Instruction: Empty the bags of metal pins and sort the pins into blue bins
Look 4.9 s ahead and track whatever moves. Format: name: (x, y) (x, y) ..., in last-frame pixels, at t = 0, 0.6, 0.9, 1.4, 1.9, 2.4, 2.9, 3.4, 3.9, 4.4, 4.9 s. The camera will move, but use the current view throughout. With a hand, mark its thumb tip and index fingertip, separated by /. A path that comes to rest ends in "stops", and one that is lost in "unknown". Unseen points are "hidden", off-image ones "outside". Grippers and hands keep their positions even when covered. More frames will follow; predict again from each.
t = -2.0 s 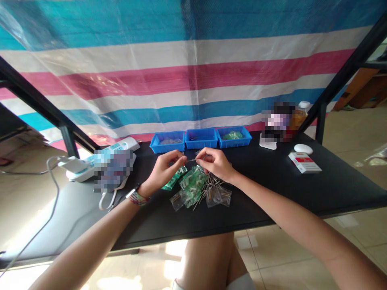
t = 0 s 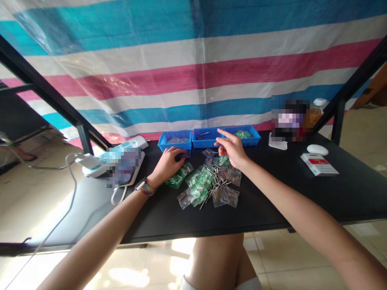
small clear bag of pins: (181, 156) (197, 156) (196, 155) (197, 157) (198, 156) (191, 149) (179, 140) hidden hidden hidden hidden
small green bag of pins: (187, 169) (187, 169) (187, 169) (187, 169) (187, 169) (187, 169) (187, 169) (187, 163) (191, 160) (197, 155) (200, 153)
left hand: (184, 158)/(187, 153) (194, 153)/(194, 153) (194, 153)/(191, 155) (196, 155)/(197, 163) (197, 156)/(189, 170) (188, 150)/(189, 153) (172, 143)/(174, 140) (191, 167)/(188, 163) (201, 167)/(192, 156) (195, 155)/(191, 162) (196, 155)/(184, 165)
right hand: (214, 139)/(214, 132) (200, 160)/(200, 153) (199, 157)/(200, 155) (203, 162)/(198, 165) (202, 158)/(203, 158) (201, 165)/(193, 161) (191, 182)/(189, 175) (193, 178)/(191, 170) (195, 162)/(198, 161) (202, 163)/(197, 165) (200, 156)/(202, 157)

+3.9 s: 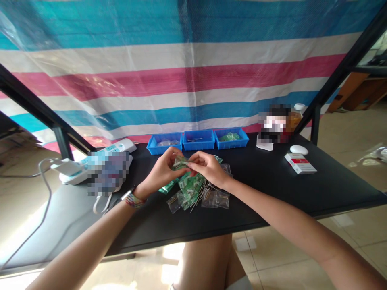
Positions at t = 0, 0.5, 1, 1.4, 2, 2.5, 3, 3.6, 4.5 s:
small green bag of pins: (181, 163) (187, 158) (189, 156) (186, 159) (221, 130) (225, 134) (228, 138) hidden hidden
small green bag of pins: (166, 182) (166, 182) (166, 182) (166, 182) (166, 182) (167, 181) (179, 159) (191, 156) (188, 153)
left hand: (191, 170)/(183, 159) (185, 158)/(182, 165) (186, 158)/(174, 168) (185, 158)/(187, 159) (181, 168)/(182, 169) (174, 181)/(169, 176) (186, 155)/(179, 151) (192, 151)/(190, 158) (193, 153)/(192, 156)
right hand: (185, 165)/(189, 164) (193, 165)/(187, 167) (191, 159)/(193, 159) (196, 160)/(187, 155) (226, 132)/(219, 130) (225, 138)/(218, 137) (195, 156)/(194, 149) (198, 155)/(192, 154) (198, 159)/(192, 147)

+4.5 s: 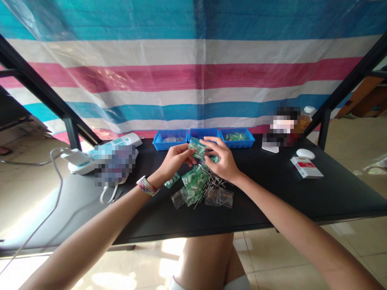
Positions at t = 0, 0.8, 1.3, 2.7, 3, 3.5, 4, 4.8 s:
small green bag of pins: (198, 149) (230, 137) hidden (235, 137) hidden hidden hidden hidden
small green bag of pins: (172, 180) (169, 178) (179, 160) (201, 151) (199, 151) (238, 122) (229, 136) (231, 135)
small green bag of pins: hidden (192, 177) (192, 177) (192, 177) (192, 177) (192, 177) (189, 175) (200, 151)
left hand: (199, 150)/(197, 153) (171, 178)/(170, 164) (186, 164)/(181, 159) (193, 143)/(194, 163) (199, 151)/(196, 157) (198, 171)/(199, 168) (197, 174)/(192, 168) (192, 143)/(189, 165)
right hand: (204, 157)/(199, 144) (230, 135)/(229, 129) (226, 137)/(222, 135) (203, 152)/(202, 150) (208, 148)/(203, 142) (237, 127)/(234, 124) (226, 137)/(223, 139) (202, 156)/(202, 155)

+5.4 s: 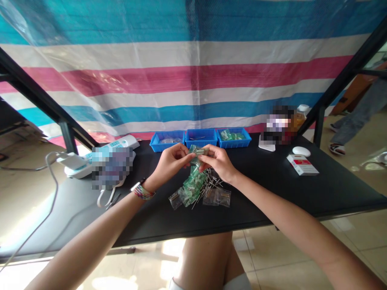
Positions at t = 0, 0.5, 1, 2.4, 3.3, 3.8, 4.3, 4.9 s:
small green bag of pins: (197, 153) (193, 152) (215, 132) (229, 135) hidden hidden hidden hidden
small green bag of pins: hidden hidden hidden (187, 169) (179, 170) (194, 159) (195, 154) (237, 123)
left hand: (197, 155)/(189, 158) (195, 151)/(194, 156) (197, 161)/(197, 158) (191, 165)/(188, 161) (184, 166)/(180, 164) (196, 157)/(187, 152) (194, 154)/(189, 156) (194, 168)/(197, 160)
right hand: (197, 156)/(200, 156) (201, 155)/(197, 147) (219, 133)/(219, 133) (211, 147)/(206, 148) (209, 149)/(205, 152) (192, 166)/(196, 162) (203, 153)/(198, 145) (237, 126)/(234, 122)

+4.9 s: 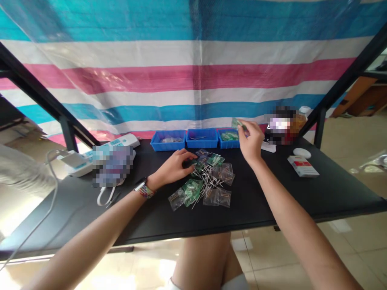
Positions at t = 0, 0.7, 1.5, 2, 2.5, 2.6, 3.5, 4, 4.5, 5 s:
small green bag of pins: (238, 123) (229, 135) (231, 136) hidden hidden hidden hidden hidden hidden hidden
small green bag of pins: (197, 168) (189, 159) (197, 150) (195, 152) (196, 155) (195, 154) (230, 135) (230, 136) hidden hidden
small green bag of pins: (215, 160) (215, 160) (215, 160) (215, 160) (215, 160) (215, 160) (215, 160) (213, 160) (206, 153) (200, 152)
left hand: (194, 168)/(197, 160) (188, 167)/(188, 154) (192, 148)/(189, 166) (196, 152)/(190, 158) (193, 149)/(193, 159) (194, 153)/(193, 154) (202, 176)/(209, 170) (203, 175)/(210, 167) (202, 164)/(204, 164) (196, 154)/(185, 166)
right hand: (237, 127)/(234, 123) (227, 136)/(225, 130) (200, 154)/(200, 154) (199, 154)/(197, 148) (201, 156)/(196, 157) (202, 155)/(197, 155) (232, 134)/(234, 132) (214, 160)/(218, 158) (208, 148)/(213, 146) (199, 155)/(202, 153)

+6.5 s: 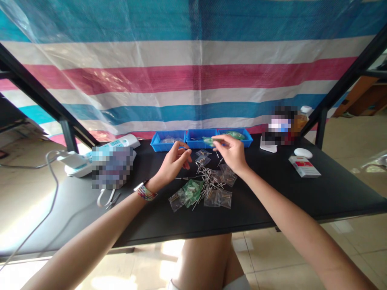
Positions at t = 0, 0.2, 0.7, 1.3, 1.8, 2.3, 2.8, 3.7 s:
small green bag of pins: (210, 142) (238, 129) (232, 136) stops
small clear bag of pins: (227, 171) (227, 171) (227, 171) (226, 168) (203, 155) (198, 149) (194, 157) (172, 134)
left hand: (193, 152)/(189, 150) (193, 156)/(191, 151) (196, 166)/(202, 164) (195, 166)/(200, 165) (198, 157)/(198, 157) (190, 151)/(191, 161) (195, 153)/(194, 157) (173, 135)/(171, 135)
right hand: (215, 141)/(212, 140) (240, 132)/(235, 128) (227, 156)/(227, 152) (227, 170)/(225, 165) (205, 152)/(206, 150) (199, 152)/(200, 153) (198, 154)/(197, 147) (209, 151)/(201, 153)

